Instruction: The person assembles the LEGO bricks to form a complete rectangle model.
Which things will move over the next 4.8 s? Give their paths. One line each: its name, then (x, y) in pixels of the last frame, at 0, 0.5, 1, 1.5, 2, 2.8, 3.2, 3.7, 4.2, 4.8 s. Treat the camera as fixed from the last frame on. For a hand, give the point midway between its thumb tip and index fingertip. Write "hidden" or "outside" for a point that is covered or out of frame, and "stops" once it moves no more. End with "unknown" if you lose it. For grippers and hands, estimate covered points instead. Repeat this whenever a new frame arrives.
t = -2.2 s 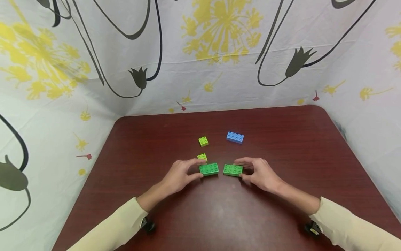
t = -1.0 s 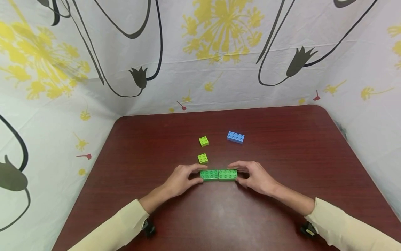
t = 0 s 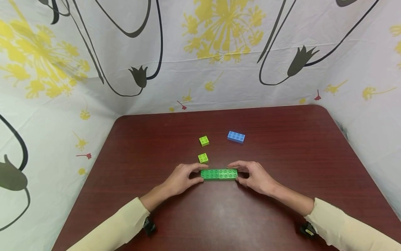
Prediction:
blue 2x4 LEGO brick: (236, 137) (236, 137) (236, 137) (236, 137) (236, 137) (236, 137) (234, 137) (234, 138) (228, 143) (222, 160)

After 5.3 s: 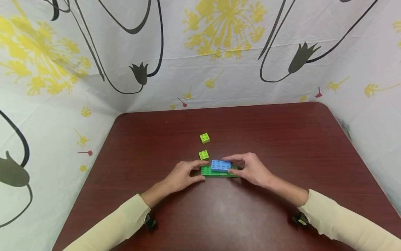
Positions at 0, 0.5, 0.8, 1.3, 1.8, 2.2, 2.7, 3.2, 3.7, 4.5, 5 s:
left hand: (211, 171) (211, 171) (211, 171) (211, 171) (211, 171) (211, 170) (211, 170) (211, 170) (211, 170) (219, 168) (219, 168)

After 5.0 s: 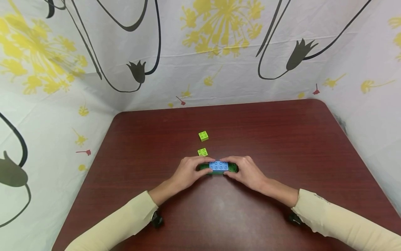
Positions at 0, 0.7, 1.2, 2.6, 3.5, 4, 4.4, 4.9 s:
left hand: (218, 166) (218, 166) (217, 166) (218, 166) (218, 166) (214, 160) (206, 150) (206, 151)
right hand: (226, 167) (226, 167) (226, 167) (225, 167) (225, 167) (225, 165) (220, 165) (218, 165)

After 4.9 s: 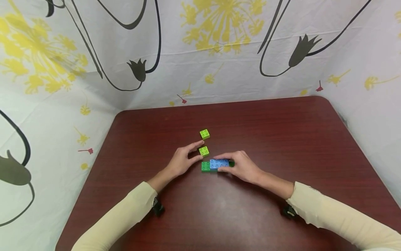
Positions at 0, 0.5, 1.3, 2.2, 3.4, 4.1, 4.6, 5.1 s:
lime 2x2 LEGO brick: (204, 151) (204, 151) (203, 153) (204, 160) (205, 164) stops
left hand: (207, 149) (207, 151) (207, 152) (207, 160) (209, 165) stops

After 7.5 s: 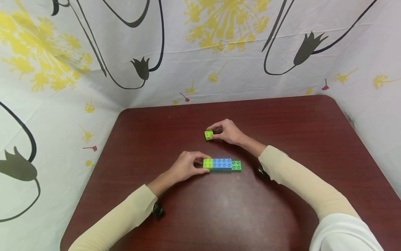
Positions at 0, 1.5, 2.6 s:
lime 2x2 LEGO brick: (209, 135) (236, 155) (237, 163)
right hand: (212, 134) (239, 157) (240, 164)

